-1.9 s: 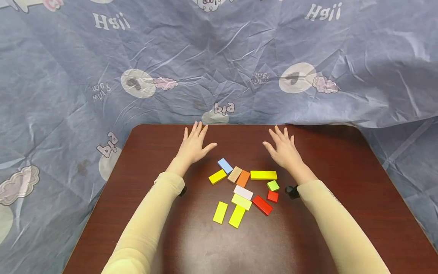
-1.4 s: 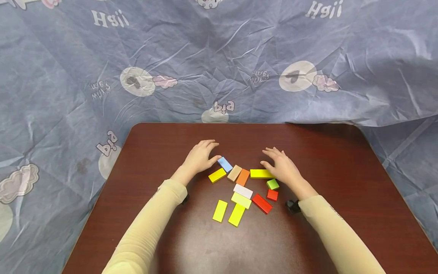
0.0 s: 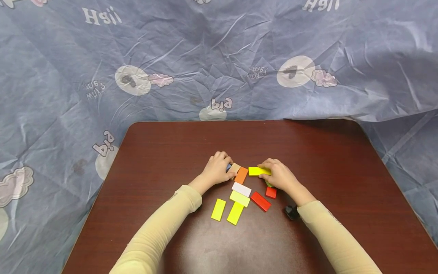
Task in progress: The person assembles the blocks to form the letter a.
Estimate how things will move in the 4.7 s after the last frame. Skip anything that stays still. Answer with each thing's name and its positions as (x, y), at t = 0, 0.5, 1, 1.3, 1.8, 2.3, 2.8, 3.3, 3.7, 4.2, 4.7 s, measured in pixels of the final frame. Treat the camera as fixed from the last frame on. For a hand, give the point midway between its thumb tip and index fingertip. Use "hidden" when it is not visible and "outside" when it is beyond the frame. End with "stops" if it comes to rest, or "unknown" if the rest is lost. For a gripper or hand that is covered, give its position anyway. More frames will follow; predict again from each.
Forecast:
long yellow block: (260, 171) (261, 171) (258, 151) (258, 145) (255, 152) stops
natural wood block: (235, 169) (233, 169) (232, 170) (232, 171) (232, 171) (233, 168) (236, 160) (241, 160) (243, 163) stops
light blue block: (229, 167) hidden hidden hidden hidden hidden (211, 158) stops
left hand: (239, 169) (236, 171) (235, 172) (235, 172) (236, 172) (237, 169) (239, 160) (245, 161) (248, 164) stops
right hand: (264, 171) (265, 170) (264, 152) (264, 146) (260, 153) stops

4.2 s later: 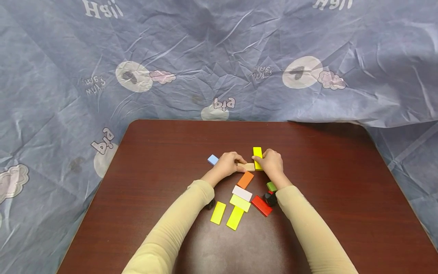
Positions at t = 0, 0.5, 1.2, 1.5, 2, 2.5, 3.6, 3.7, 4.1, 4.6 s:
small green block: (271, 186) (271, 186) (271, 186) (271, 186) (273, 186) (267, 179) (260, 174) stops
right hand: (264, 158) (264, 158) (270, 159) (274, 167) (281, 185) (273, 181) (265, 176) (266, 176) (266, 175) (264, 167)

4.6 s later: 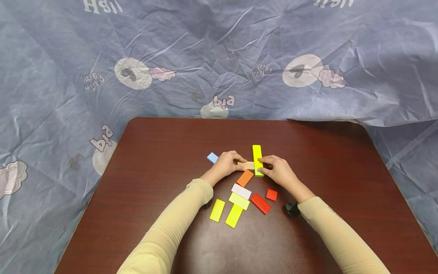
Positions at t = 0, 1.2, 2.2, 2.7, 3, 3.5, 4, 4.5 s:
orange block: (245, 178) (244, 177) (229, 165) stops
left hand: (251, 165) (245, 179) (230, 166) (233, 165) (233, 165) (234, 165) (233, 165) (224, 153)

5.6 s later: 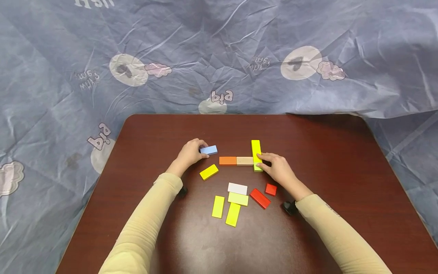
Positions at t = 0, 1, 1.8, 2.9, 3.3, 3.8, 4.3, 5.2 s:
light blue block: (209, 151) (216, 187) (214, 191) stops
left hand: (213, 152) (219, 186) (211, 171) (214, 168) (214, 168) (210, 171) (213, 167) (216, 168)

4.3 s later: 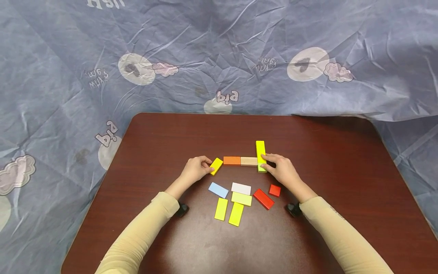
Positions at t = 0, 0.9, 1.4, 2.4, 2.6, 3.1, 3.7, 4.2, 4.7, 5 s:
light blue block: (218, 190) (218, 190) (218, 190) (222, 190) (224, 189) (226, 188) stops
left hand: (218, 167) (220, 167) (221, 167) (222, 189) (225, 187) (225, 186) (232, 187) (227, 170) (226, 172) unknown

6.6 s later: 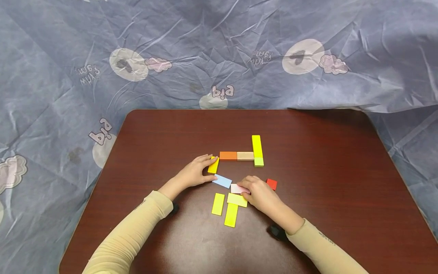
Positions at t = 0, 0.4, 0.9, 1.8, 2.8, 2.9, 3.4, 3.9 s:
yellow rectangular block: (231, 215) (231, 215) (231, 215) (231, 215) (237, 213) (243, 206) (259, 170) (257, 177)
right hand: (246, 189) (246, 188) (276, 183) (241, 210) (242, 216) (245, 209) (264, 171) (261, 179)

